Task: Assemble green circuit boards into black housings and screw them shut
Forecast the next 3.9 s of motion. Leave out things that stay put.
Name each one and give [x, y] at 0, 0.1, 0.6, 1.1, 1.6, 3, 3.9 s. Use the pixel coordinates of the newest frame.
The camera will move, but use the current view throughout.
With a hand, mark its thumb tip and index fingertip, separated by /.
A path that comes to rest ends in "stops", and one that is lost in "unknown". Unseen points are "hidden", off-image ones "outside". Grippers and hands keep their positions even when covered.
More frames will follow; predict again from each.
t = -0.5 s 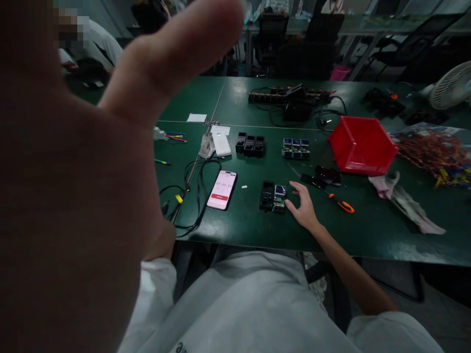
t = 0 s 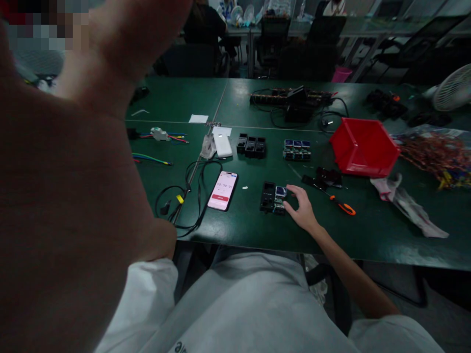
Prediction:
black plastic housing: [268, 197] [268, 197] [268, 197] [268, 197] [268, 197] [268, 187] [268, 189]
smartphone: [222, 191] [222, 191] [222, 191] [227, 186] [221, 181] [217, 185] [217, 185]
right hand: [286, 203]/[287, 188] [285, 203]/[287, 189] [288, 201]/[288, 188] [291, 200]/[291, 186] [280, 216]/[288, 185] [271, 157]/[272, 138] [312, 187]/[312, 179]

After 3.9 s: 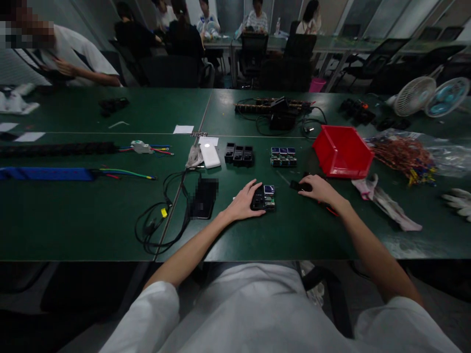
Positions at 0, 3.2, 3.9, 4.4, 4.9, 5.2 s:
black plastic housing: [258, 198] hidden [259, 199] [258, 199] [251, 191] [252, 186]
flat black cover plate: [300, 186] [282, 187] [282, 187] [280, 186] [276, 180] [276, 180]

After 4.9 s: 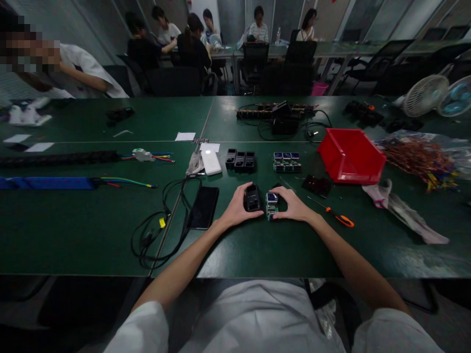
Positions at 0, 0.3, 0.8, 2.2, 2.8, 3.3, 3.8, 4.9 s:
black plastic housing: [252, 199] [253, 193] [249, 202] [257, 200] [262, 199] [259, 197] [261, 205] [262, 210]
green circuit board with display: [272, 205] [272, 205] [269, 200] [275, 204] [281, 197] [276, 198] [274, 204] [278, 200]
left hand: [262, 213]/[253, 184] [253, 200]/[249, 181] [249, 195]/[255, 196] [256, 195]/[253, 183] [262, 197]/[258, 184] [259, 195]/[256, 183] [263, 198]/[260, 189] [267, 195]/[265, 194]
right hand: [273, 219]/[269, 193] [273, 224]/[269, 191] [267, 216]/[273, 183] [270, 215]/[272, 197] [275, 211]/[280, 194] [272, 212]/[279, 190] [272, 218]/[275, 193] [278, 214]/[279, 189]

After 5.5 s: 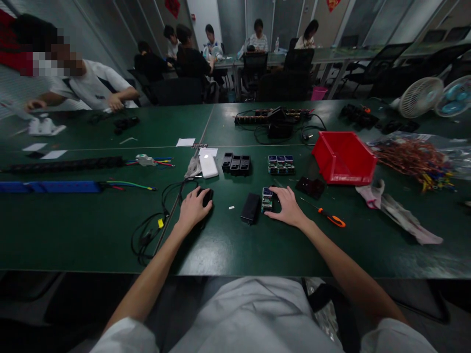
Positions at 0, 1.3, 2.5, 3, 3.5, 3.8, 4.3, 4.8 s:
black plastic housing: [251, 208] [251, 208] [251, 208] [251, 208] [251, 207] [254, 192] [249, 193] [249, 192]
green circuit board with display: [267, 200] [267, 200] [268, 200] [266, 199] [270, 193] [272, 187] [265, 195] [264, 195]
black cable with yellow tag: [160, 224] [162, 211] [186, 205] [199, 200] [190, 217] stops
left hand: [211, 201]/[209, 189] [187, 198]/[185, 189] [190, 165]/[186, 163] [210, 163]/[200, 157] [252, 225]/[255, 189] [256, 203]/[251, 179] [247, 198]/[246, 182] [244, 192]/[249, 187]
right hand: [267, 213]/[269, 189] [267, 213]/[269, 188] [266, 213]/[268, 189] [266, 213]/[269, 189] [267, 207]/[278, 177] [268, 200]/[280, 175] [263, 209]/[270, 182] [263, 210]/[270, 182]

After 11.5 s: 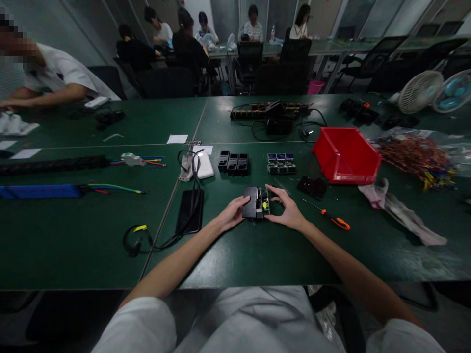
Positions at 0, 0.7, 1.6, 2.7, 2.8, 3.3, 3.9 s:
left hand: [251, 199]/[255, 197] [241, 192]/[255, 194] [244, 195]/[255, 195] [251, 201]/[254, 193] [252, 201]/[255, 193] [254, 205]/[257, 194] [254, 205]/[258, 195]

